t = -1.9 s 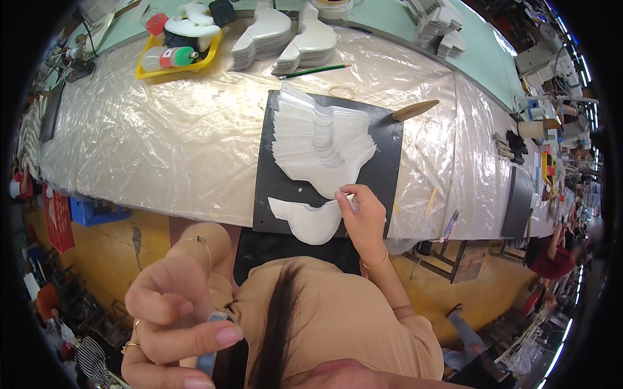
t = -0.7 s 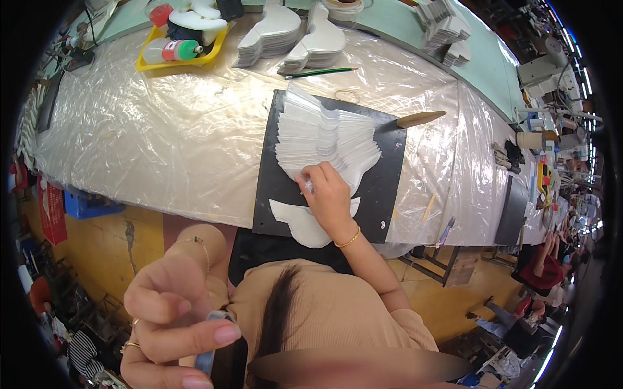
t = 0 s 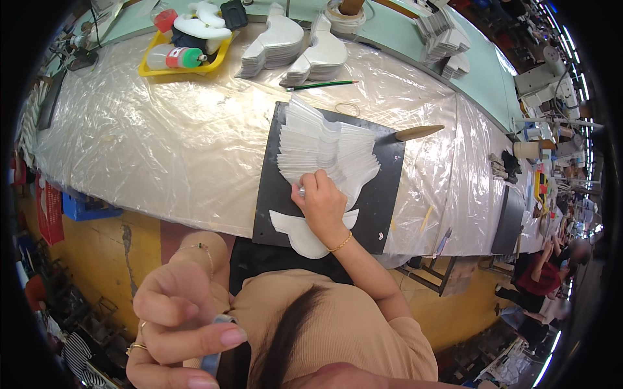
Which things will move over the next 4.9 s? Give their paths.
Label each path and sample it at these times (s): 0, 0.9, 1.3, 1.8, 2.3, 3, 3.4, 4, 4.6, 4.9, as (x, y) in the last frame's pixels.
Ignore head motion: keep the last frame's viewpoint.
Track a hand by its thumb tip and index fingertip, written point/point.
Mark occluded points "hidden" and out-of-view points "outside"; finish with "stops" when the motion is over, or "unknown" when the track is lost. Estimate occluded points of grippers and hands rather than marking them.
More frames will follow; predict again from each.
smartphone: (226, 360) (213, 354) (209, 351) (209, 350) (208, 351) (206, 353) (204, 354) (357, 333) (341, 335) (260, 362)
left hand: (218, 354)/(204, 377) (207, 353)/(185, 372) (203, 350)/(186, 371) (196, 350)/(183, 365) (200, 350)/(187, 371) unknown
right hand: (298, 185)/(307, 185) (301, 189)/(308, 186) (297, 187)/(306, 186) (295, 193)/(304, 187) (298, 191)/(305, 189) (297, 191)/(302, 190) (294, 193)/(302, 190) (285, 188)/(294, 187) (286, 188)/(293, 188) (296, 195)/(301, 194)

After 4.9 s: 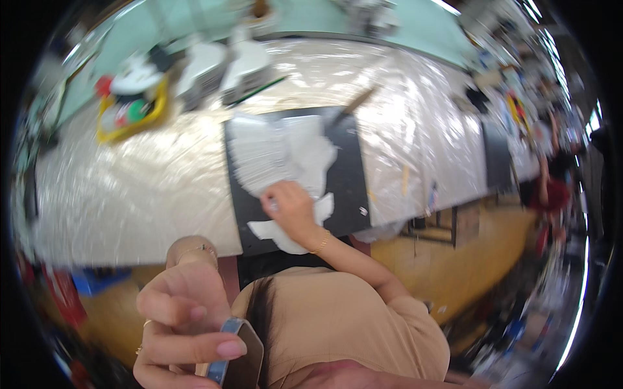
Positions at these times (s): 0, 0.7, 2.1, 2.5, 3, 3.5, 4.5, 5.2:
smartphone: (237, 357) (232, 347) (241, 265) (261, 335) (241, 374) (220, 175) (233, 162) (160, 58)
crumpled clear plastic film: (273, 203) (282, 197) (336, 177) (329, 175) stops
white curved fabric piece: (312, 179) (305, 170) (304, 174) (300, 174) (302, 169) (303, 169) (303, 171) (302, 174)
left hand: (248, 352)/(210, 377) (233, 372)/(204, 388) (256, 232)/(190, 272) (292, 314)/(238, 388) (285, 387)/outside (208, 230)/(229, 169) (254, 212)/(241, 164) (138, 52)/(158, 53)
right hand: (268, 201)/(272, 199) (269, 194)/(271, 183) (339, 157)/(338, 151) (327, 155)/(324, 153) (325, 151)/(320, 150) (328, 150)/(323, 150) (330, 153)/(325, 153) (326, 157)/(321, 158)

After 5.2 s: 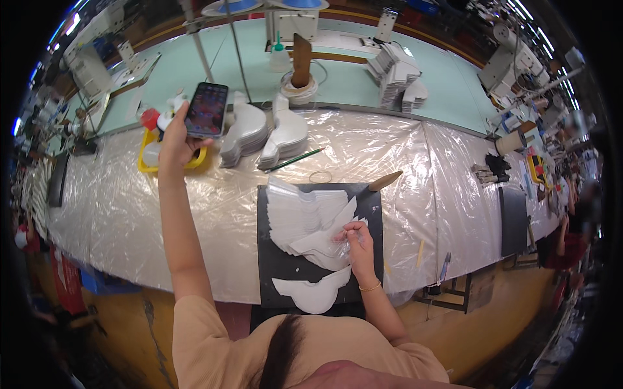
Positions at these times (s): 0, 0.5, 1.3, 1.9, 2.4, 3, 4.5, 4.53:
smartphone: (206, 110) (246, 70) (256, 79) stops
crumpled clear plastic film: (347, 243) (344, 250) (342, 248) (349, 259) (339, 274) (411, 263) (347, 264) (348, 264)
white curved fabric piece: (325, 242) (326, 243) (326, 241) (329, 262) (334, 261) (329, 293) (318, 296) (318, 296)
left hand: (187, 101)/(206, 106) (229, 61)/(240, 70) (218, 75)/(207, 69) (316, 248)/(304, 237) (311, 270)/(303, 270) (315, 298)/(322, 277) (314, 260)/(315, 253) (314, 260)/(314, 252)
right hand: (349, 229)/(344, 229) (346, 233)/(341, 233) (348, 230)/(343, 230) (355, 237)/(351, 235) (320, 279)/(337, 260) (392, 257)/(402, 256) (327, 259)/(329, 257) (327, 258)/(330, 257)

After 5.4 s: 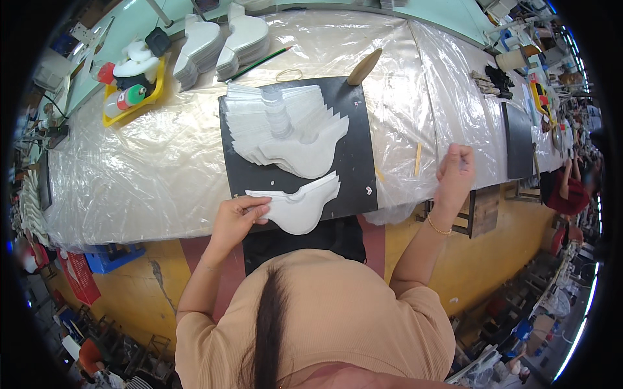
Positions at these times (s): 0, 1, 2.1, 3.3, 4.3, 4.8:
crumpled clear plastic film: (461, 166) (301, 174) (376, 181) (309, 173) (311, 176) (392, 181)
white curved fabric piece: (311, 159) (306, 141) (323, 186) (299, 221) stops
white curved fabric piece: hidden hidden (300, 155) (305, 143) (307, 147) (328, 194)
left hand: (268, 208)/(271, 199) (266, 161)/(270, 160) (281, 194)/(285, 175) (264, 154)/(267, 151) (283, 173)/(280, 150) (274, 204)/(283, 191)
right hand: (452, 143)/(449, 155) (279, 183)/(291, 162) (385, 139)/(387, 152) (290, 171)/(298, 159) (301, 164)/(307, 164) (416, 132)/(413, 140)

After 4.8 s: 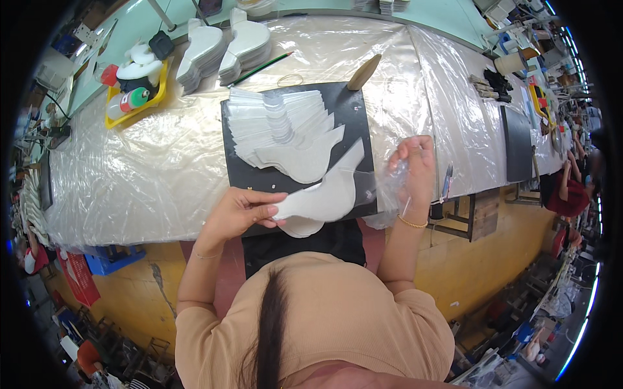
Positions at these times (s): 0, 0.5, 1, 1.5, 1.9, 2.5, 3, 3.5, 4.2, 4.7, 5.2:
crumpled clear plastic film: (391, 185) (440, 180) (313, 177) (309, 179) (316, 177) (338, 185) (428, 179) (434, 160) (330, 174) (300, 184) (307, 193)
white curved fabric piece: (328, 197) (300, 220) (300, 220) (300, 220) (300, 220) (300, 220) hidden hidden hidden hidden hidden
white curved fabric piece: (306, 162) (306, 162) (294, 157) (291, 159) (302, 156) (302, 170) (316, 220) (299, 220) (299, 220) (299, 220) hidden
white curved fabric piece: hidden hidden hidden hidden hidden hidden (298, 162) (298, 162) (292, 166) (287, 177) (297, 210)
left hand: (275, 207)/(284, 194) (262, 186)/(251, 164) (264, 162)/(264, 159) (280, 173)/(285, 168) (288, 181)/(292, 178) (271, 184)/(274, 165) (275, 220)/(287, 208) (256, 172)/(238, 156) (249, 161)/(238, 147) (256, 177)/(260, 175) (280, 188)/(284, 184)
right hand: (415, 136)/(411, 144) (449, 145)/(449, 149) (296, 175)/(302, 166) (280, 193)/(301, 168) (295, 174)/(302, 171) (345, 148)/(341, 156) (447, 145)/(440, 151) (421, 147)/(432, 140) (320, 169)/(318, 162) (285, 186)/(291, 171) (281, 207)/(298, 182)

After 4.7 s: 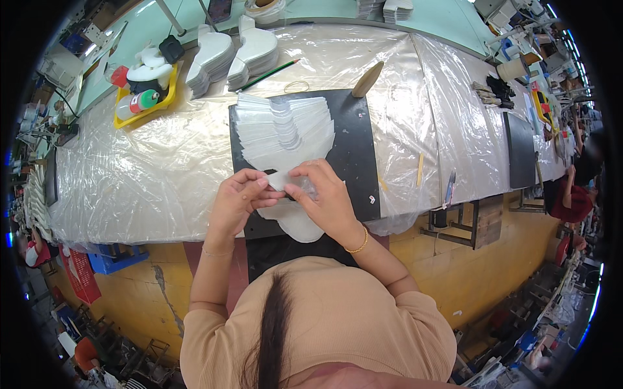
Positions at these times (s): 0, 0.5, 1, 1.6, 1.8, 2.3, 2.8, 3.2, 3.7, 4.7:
crumpled clear plastic film: (305, 188) (311, 196) (316, 196) (408, 191) (452, 191) (378, 180) (310, 199) (313, 196) (322, 198) (426, 177)
white curved fabric piece: (292, 180) (301, 211) (302, 214) (327, 222) (306, 216) (304, 223) (304, 223) (304, 223) (304, 223) hidden
white curved fabric piece: hidden (300, 162) (300, 162) (300, 162) (300, 162) (301, 168) (298, 165) (300, 190) (301, 183) (304, 219)
left hand: (262, 180)/(266, 178) (285, 191)/(290, 187) (288, 195)/(284, 178) (270, 218)/(281, 205) (268, 216)/(276, 205) (257, 178)/(249, 179) (276, 178)/(281, 182) (290, 186)/(293, 193) (283, 188)/(283, 171) (261, 166)/(238, 164)
right hand: (290, 189)/(296, 175) (286, 209)/(303, 186) (298, 192)/(306, 189) (434, 146)/(428, 152) (474, 159)/(468, 162) (365, 158)/(373, 154) (284, 209)/(298, 187) (288, 201)/(307, 190) (313, 180)/(319, 184) (418, 149)/(431, 147)

